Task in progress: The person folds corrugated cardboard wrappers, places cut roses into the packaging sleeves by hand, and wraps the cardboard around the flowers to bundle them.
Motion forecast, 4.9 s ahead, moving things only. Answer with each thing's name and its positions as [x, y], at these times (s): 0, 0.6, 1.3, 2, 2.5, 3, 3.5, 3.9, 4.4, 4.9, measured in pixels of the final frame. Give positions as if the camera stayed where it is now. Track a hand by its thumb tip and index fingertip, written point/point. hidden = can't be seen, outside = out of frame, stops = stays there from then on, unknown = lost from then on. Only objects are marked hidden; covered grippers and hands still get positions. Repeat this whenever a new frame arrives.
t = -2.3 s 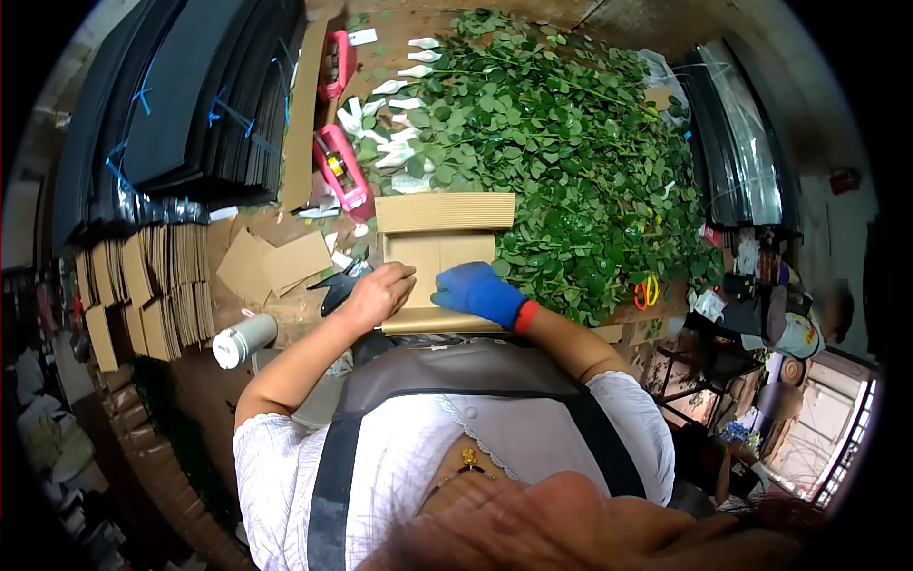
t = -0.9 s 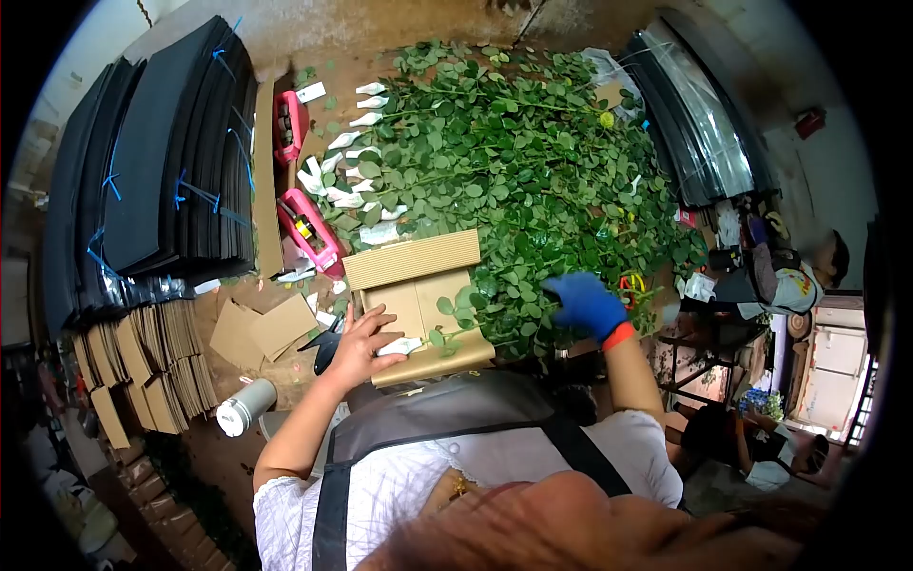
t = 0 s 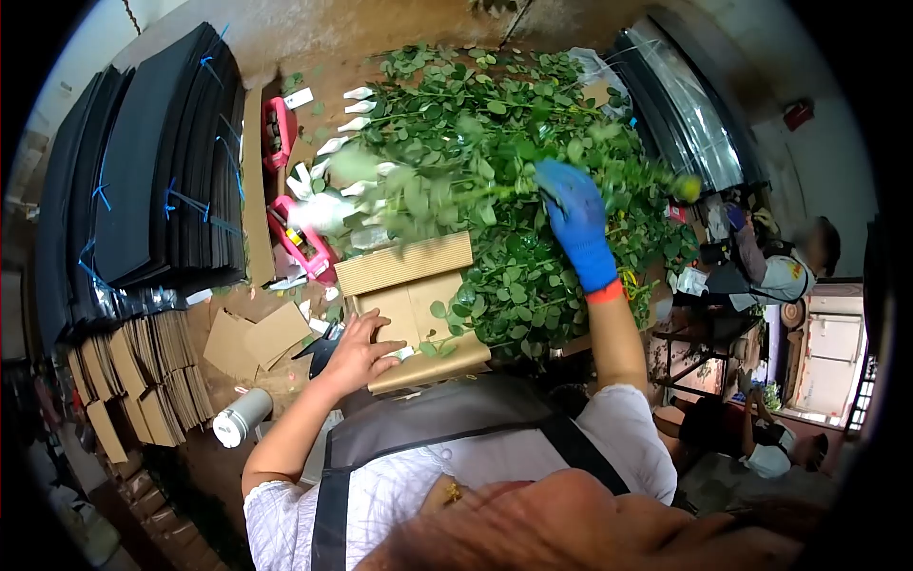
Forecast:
long-stemmed rose: [485, 193] [499, 310] [489, 318] [489, 318] [489, 318] [489, 318] hidden hidden hidden hidden
long-stemmed rose: hidden hidden [517, 212] [526, 251] [511, 255] [490, 293] [495, 301] [495, 301] hidden hidden
long-stemmed rose: hidden hidden hidden hidden hidden hidden [512, 243] [539, 213] [484, 286] [488, 289]
left hand: [396, 364]/[403, 345] [396, 367]/[394, 329] [393, 357]/[391, 340] [393, 346]/[395, 335] [395, 347]/[396, 336] [393, 347]/[386, 311] [394, 348]/[391, 320] [391, 329]/[384, 327] [390, 330]/[370, 295] [392, 330]/[388, 305]
right hand: [548, 197]/[536, 173] [543, 304]/[531, 301] [563, 235]/[559, 213] [579, 261]/[569, 234] [582, 256]/[565, 230] [535, 294]/[514, 284] [514, 257]/[513, 242] [563, 235]/[559, 219] [507, 285]/[499, 282] [514, 226]/[509, 211]

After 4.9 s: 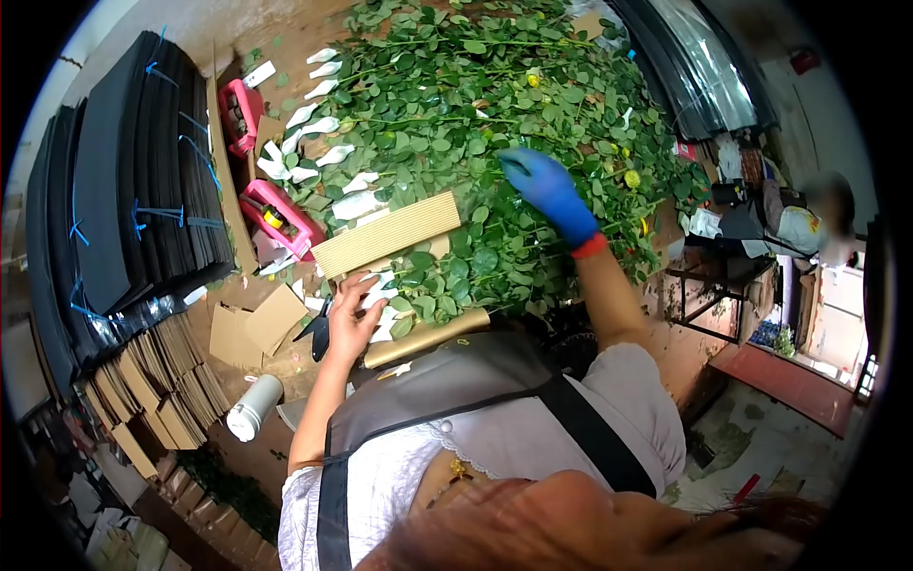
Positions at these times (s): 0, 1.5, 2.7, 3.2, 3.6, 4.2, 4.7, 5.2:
long-stemmed rose: [495, 157] [445, 113] [515, 73] [488, 235] [477, 251] [486, 240] [485, 242] [472, 242]
bunch of white bud sleeves: hidden hidden hidden hidden hidden [321, 321] [319, 285] [350, 309]
left hand: [384, 304]/[376, 279] [382, 303]/[372, 281] [384, 305]/[371, 281] [382, 300]/[358, 275] [374, 292]/[356, 276] [306, 318]/[312, 326] [334, 286]/[339, 299] [366, 299]/[358, 306]
right hand: [505, 177]/[499, 161] [491, 115]/[481, 105] [602, 117]/[602, 99] [555, 232]/[545, 206] [391, 269]/[401, 256] [396, 269]/[402, 255] [405, 267]/[404, 257] [399, 289]/[398, 249]

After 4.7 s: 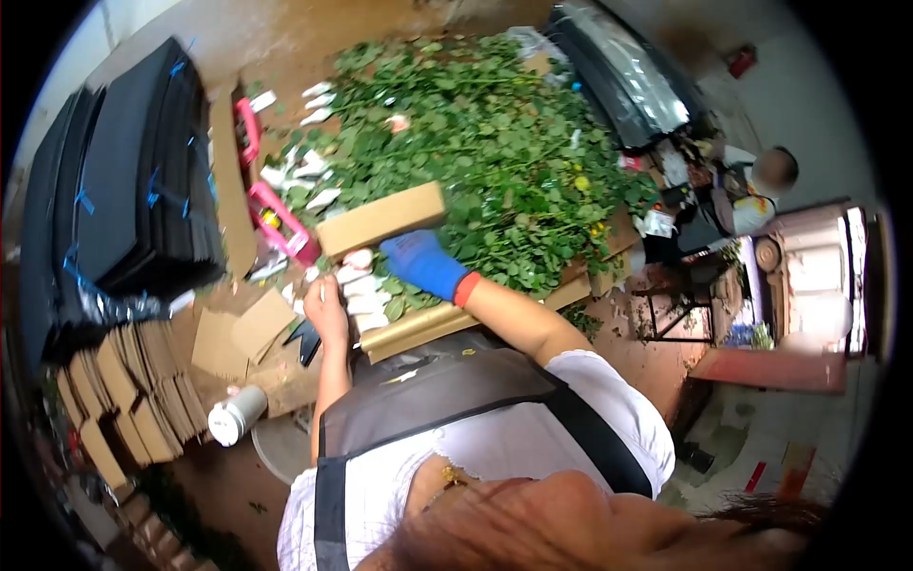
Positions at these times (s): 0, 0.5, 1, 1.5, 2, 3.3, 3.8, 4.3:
bunch of white bud sleeves: [314, 277] [343, 300] [340, 346] [333, 353] [337, 366] hidden hidden hidden
left hand: [327, 277]/[332, 291] [359, 287]/[350, 298] [345, 306]/[334, 315] [336, 327]/[327, 332] [330, 333]/[334, 344] [381, 307]/[356, 280] [376, 294]/[359, 283] [372, 282]/[356, 276]
right hand: [393, 261]/[391, 254] [388, 282]/[386, 247] [390, 294]/[389, 282] [396, 302]/[396, 287] [404, 308]/[406, 297] [389, 285]/[388, 278] [382, 270]/[378, 259] [381, 263]/[366, 254]

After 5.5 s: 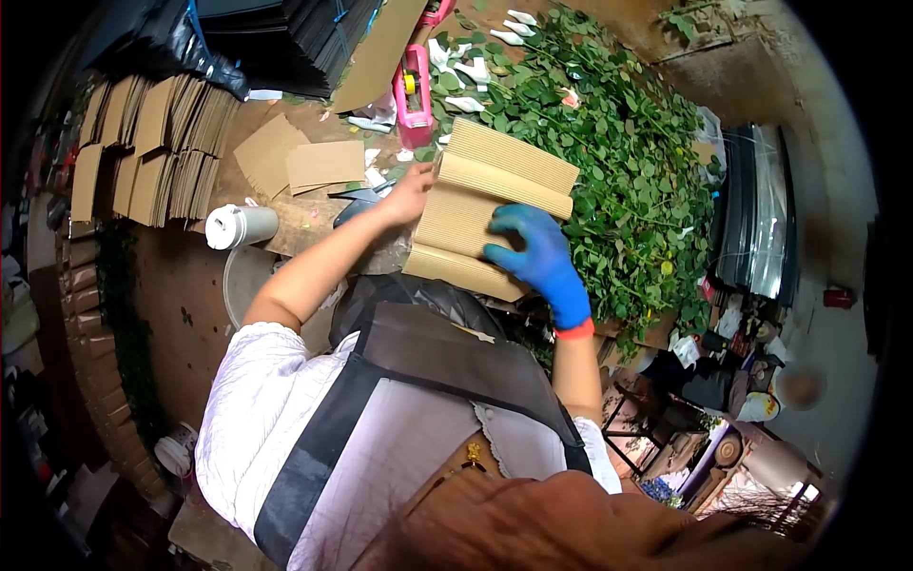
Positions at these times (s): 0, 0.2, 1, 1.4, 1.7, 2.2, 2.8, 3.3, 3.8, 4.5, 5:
corrugated cardboard sheet: [488, 228] [481, 219] [505, 213] [514, 218] [514, 208] [495, 209] stops
small flat cardboard piece: [325, 164] [325, 164] [312, 164] [323, 160] [470, 217] [460, 213] [466, 197] stops
long-stemmed rose: hidden hidden hidden hidden hidden hidden [571, 102] [564, 263] [539, 279] stops
long-stemmed rose: hidden hidden hidden hidden hidden hidden hidden hidden [572, 169] [565, 269] [553, 262]
left hand: [441, 192]/[448, 180] [436, 191]/[429, 189] [469, 230]/[492, 197] [473, 228]/[493, 196] [468, 230]/[488, 195] [450, 224]/[458, 215] [451, 227]/[459, 215] [455, 252]/[470, 183] [446, 248]/[459, 231] [447, 253]/[466, 214] [465, 233]/[467, 221]
right hand: [494, 251]/[500, 229] [481, 240]/[493, 213] [323, 174]/[311, 142] [337, 151]/[343, 144] [483, 219]/[487, 229] [479, 216]/[491, 233] [581, 107]/[583, 99] [593, 272]/[583, 259] [568, 175]/[572, 164] [578, 280]/[578, 274] [592, 155]/[588, 139]

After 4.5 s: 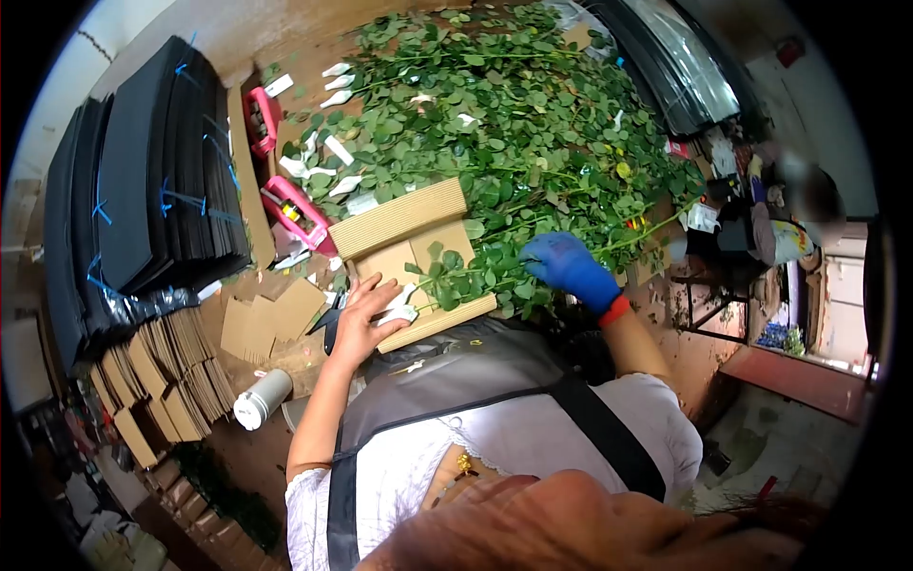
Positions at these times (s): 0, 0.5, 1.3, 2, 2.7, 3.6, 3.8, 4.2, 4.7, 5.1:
long-stemmed rose: hidden [447, 137] [491, 251] [491, 251] [491, 251] hidden hidden hidden hidden hidden
long-stemmed rose: hidden hidden hidden [456, 102] [467, 108] [511, 237] [500, 228] [493, 238] [493, 238] hidden
long-stemmed rose: hidden hidden hidden hidden hidden [450, 80] [450, 80] [457, 79] [505, 147] [505, 226]
left hand: [406, 327]/[397, 287] [404, 305]/[399, 295] [401, 297]/[394, 272] [398, 283]/[393, 277] [399, 284]/[391, 276] [399, 287]/[372, 253] [399, 288]/[385, 259] [399, 285]/[398, 255] [398, 285]/[381, 255] [396, 283]/[382, 260]
right hand: [533, 263]/[530, 257] [467, 143]/[453, 132] [474, 93]/[465, 80] [467, 109]/[466, 96] [475, 114]/[472, 100] [527, 225]/[524, 221] [527, 215]/[528, 213] [457, 84]/[459, 78] [553, 149]/[538, 133] [551, 226]/[528, 194]

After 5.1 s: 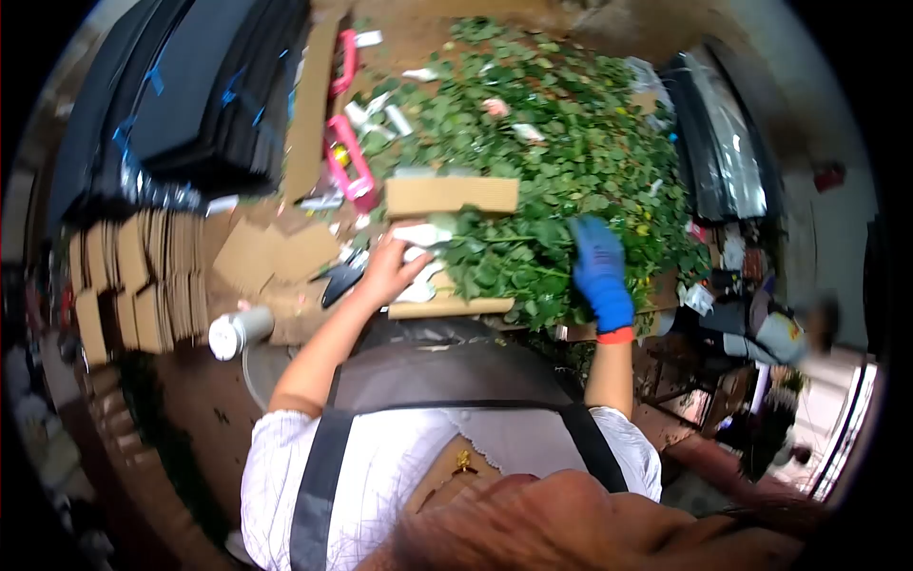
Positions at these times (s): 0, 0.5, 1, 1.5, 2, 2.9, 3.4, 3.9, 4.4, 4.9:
long-stemmed rose: [545, 240] [526, 239] [529, 237] [527, 237] [524, 241] [523, 243] [507, 261] hidden hidden hidden
bunch of white bud sleeves: hidden hidden [352, 236] [370, 246] [377, 256] [358, 267] [372, 270] [365, 263] [611, 341] [623, 385]
left hand: [427, 257]/[421, 231] [423, 237]/[404, 223] [365, 245]/[365, 245] [377, 238]/[383, 248] [391, 243]/[383, 256] [373, 264]/[365, 268] [402, 270]/[397, 274] [363, 240]/[359, 256] [641, 336]/[641, 321] [654, 386]/[633, 385]
right hand: [582, 254]/[573, 219] [447, 233]/[457, 225] [448, 236]/[453, 227] [447, 234]/[457, 229] [441, 248]/[454, 224] [441, 258]/[449, 224] [445, 267]/[447, 266] [491, 307]/[498, 265] [717, 464]/[716, 459] [691, 427]/[696, 436]

